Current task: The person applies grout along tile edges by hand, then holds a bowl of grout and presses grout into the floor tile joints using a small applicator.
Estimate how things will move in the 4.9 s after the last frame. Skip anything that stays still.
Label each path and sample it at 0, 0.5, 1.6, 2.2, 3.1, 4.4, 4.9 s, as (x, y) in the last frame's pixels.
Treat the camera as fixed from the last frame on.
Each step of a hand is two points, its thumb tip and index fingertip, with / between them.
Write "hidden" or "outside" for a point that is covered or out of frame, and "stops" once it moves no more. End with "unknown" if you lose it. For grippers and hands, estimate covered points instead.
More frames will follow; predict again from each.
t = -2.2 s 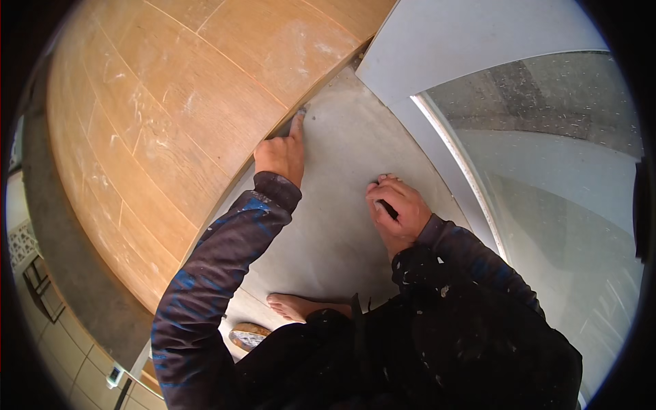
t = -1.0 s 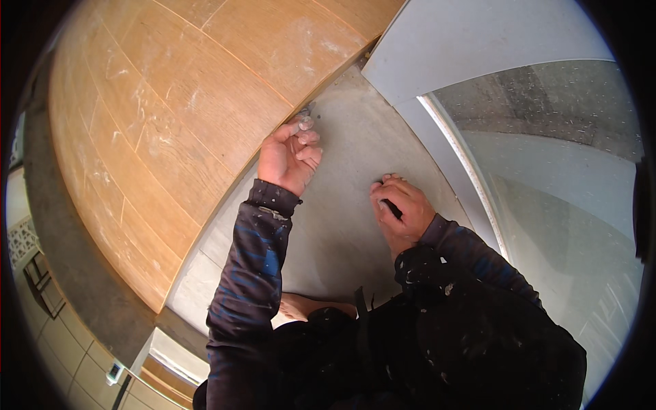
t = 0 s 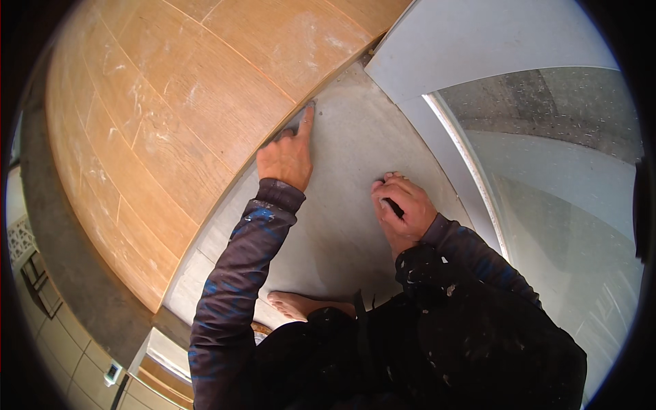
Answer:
left hand: (294, 148)/(306, 108) (285, 153)/(293, 117) (202, 261)/(200, 231) (207, 258)/(209, 232) (217, 265)/(213, 245) (230, 280)/(224, 273) (213, 286)/(216, 281)
right hand: (386, 206)/(380, 196) (386, 208)/(380, 198) (323, 253)/(313, 247) (324, 251)/(316, 247) (311, 266)/(305, 263) (299, 295)/(294, 293) (291, 296)/(286, 293)

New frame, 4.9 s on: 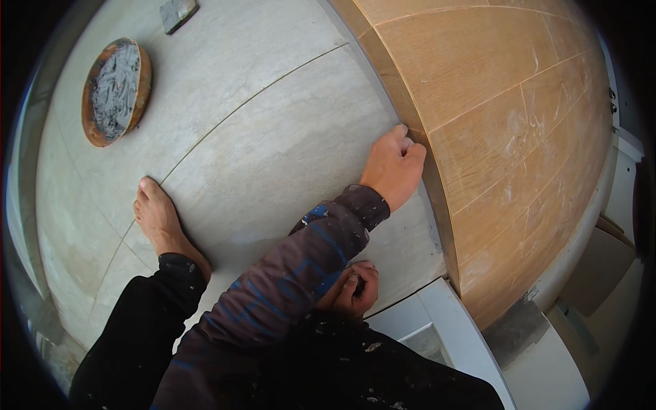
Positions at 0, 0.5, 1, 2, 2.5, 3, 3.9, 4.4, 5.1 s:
left hand: (414, 145)/(409, 147) (348, 121)/(335, 86) (343, 70)/(332, 36) (384, 101)/(383, 80) (447, 197)/(444, 177) (451, 269)/(461, 236) (464, 283)/(461, 246) (465, 286)/(467, 257) (120, 99)/(120, 85)
right hand: (353, 278)/(355, 268) (348, 288)/(350, 277) (344, 285)/(345, 275) (362, 277)/(363, 268) (389, 281)/(393, 272) (390, 291)/(398, 277) (461, 341)/(463, 335) (426, 334)/(428, 327) (403, 315)/(405, 308)

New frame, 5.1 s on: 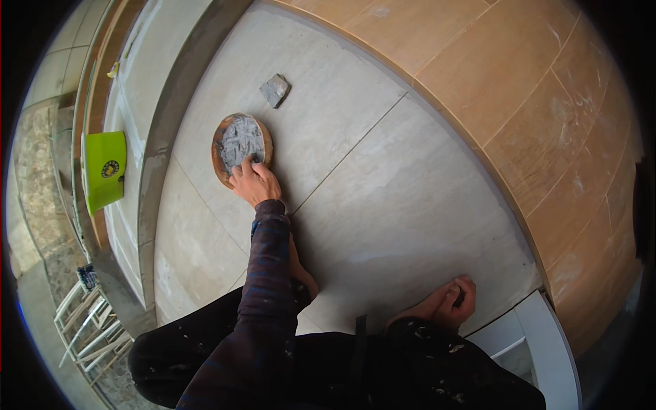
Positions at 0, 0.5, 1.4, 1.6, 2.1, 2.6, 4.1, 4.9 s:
small flat grout applicator: (275, 90) (275, 90) (275, 90) (275, 90) (275, 90) (275, 90) (275, 90) (257, 99)
left hand: (253, 165)/(248, 157) (482, 218)/(487, 202) (538, 263)/(539, 234) (537, 272)/(539, 244) (539, 263)/(537, 233) (526, 271)/(535, 243) (352, 236)/(387, 202) (135, 203)/(132, 181)
right hand: (456, 286)/(457, 280) (478, 274)/(482, 268) (476, 283)/(478, 274) (476, 281)/(480, 273) (492, 284)/(495, 273) (486, 288)/(494, 277) (474, 243)/(475, 234) (178, 123)/(175, 108)

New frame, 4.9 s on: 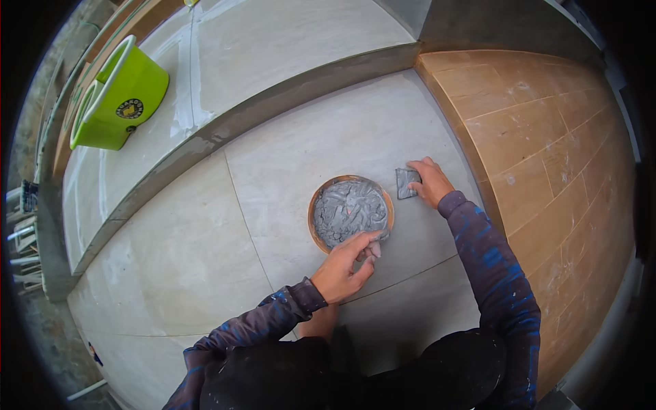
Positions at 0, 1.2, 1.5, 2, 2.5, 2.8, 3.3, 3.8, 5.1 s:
small flat grout applicator: (408, 182) (446, 275) (488, 254) (478, 257) (454, 259) (469, 240) (456, 245) (443, 249) (426, 270)
left hand: (371, 263)/(386, 233) (436, 286)/(445, 267) (406, 267)/(415, 249) (393, 238)/(395, 221) (401, 230)/(401, 213) (374, 233)/(376, 211) (343, 224)/(337, 215) (352, 225)/(346, 215) (360, 228)/(352, 216)
right hand: (412, 188)/(411, 165) (488, 272)/(482, 259) (506, 259)/(510, 250) (500, 255)/(502, 249) (480, 260)/(483, 248) (492, 244)/(496, 232) (394, 220)/(395, 211) (468, 241)/(472, 232) (464, 265)/(465, 254)

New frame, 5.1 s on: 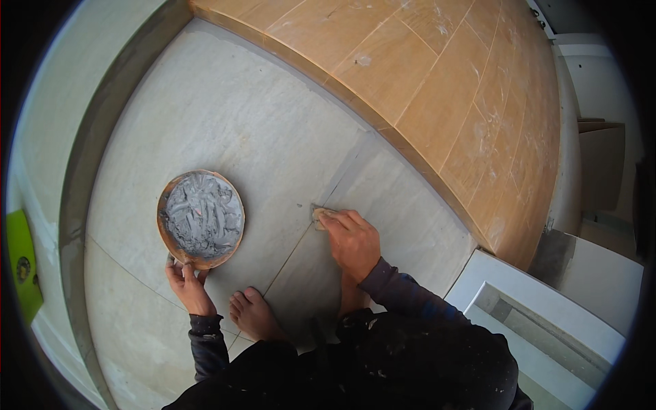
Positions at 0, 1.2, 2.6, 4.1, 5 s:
round brown bowl of gray grout: (201, 218) (204, 214) (169, 267) (162, 289) (131, 332)
small flat grout applicator: (323, 217) (402, 160) (320, 261) (310, 214) (222, 334)
left hand: (185, 261)/(175, 250) (190, 256)/(174, 244) (150, 329)/(131, 316) (155, 327)/(143, 320) (121, 368)/(106, 356)
right hand: (338, 222)/(330, 209) (394, 167)/(402, 149) (323, 279)/(311, 259) (320, 223)/(302, 207) (244, 350)/(222, 336)

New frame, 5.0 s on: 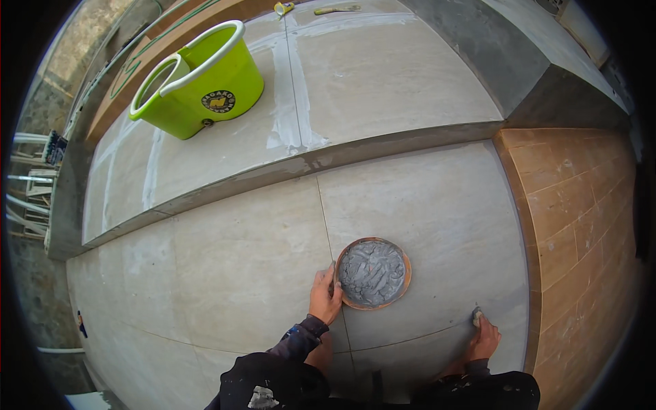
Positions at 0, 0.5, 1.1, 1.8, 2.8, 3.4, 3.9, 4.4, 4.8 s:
round brown bowl of gray grout: (373, 273) (344, 273) (380, 267) (405, 269) (393, 291) (377, 280) (381, 283) (382, 279) (384, 283)
small flat grout applicator: (478, 317) (406, 323) (386, 273) (476, 319) (456, 335) (434, 335) (438, 339) (460, 328) (525, 308)
left hand: (338, 282)/(334, 260) (314, 281)/(311, 261) (351, 279)/(352, 272) (386, 283)/(382, 273) (365, 304)/(372, 289) (347, 303)/(353, 289) (353, 296)/(361, 287) (353, 294)/(361, 285) (357, 299)/(364, 288)
right hand: (479, 332)/(482, 316) (407, 327)/(408, 320) (389, 281)/(390, 270) (470, 328)/(477, 319) (451, 343)/(456, 335) (439, 343)/(444, 334) (440, 345)/(445, 336) (459, 337)/(463, 328) (521, 313)/(525, 308)

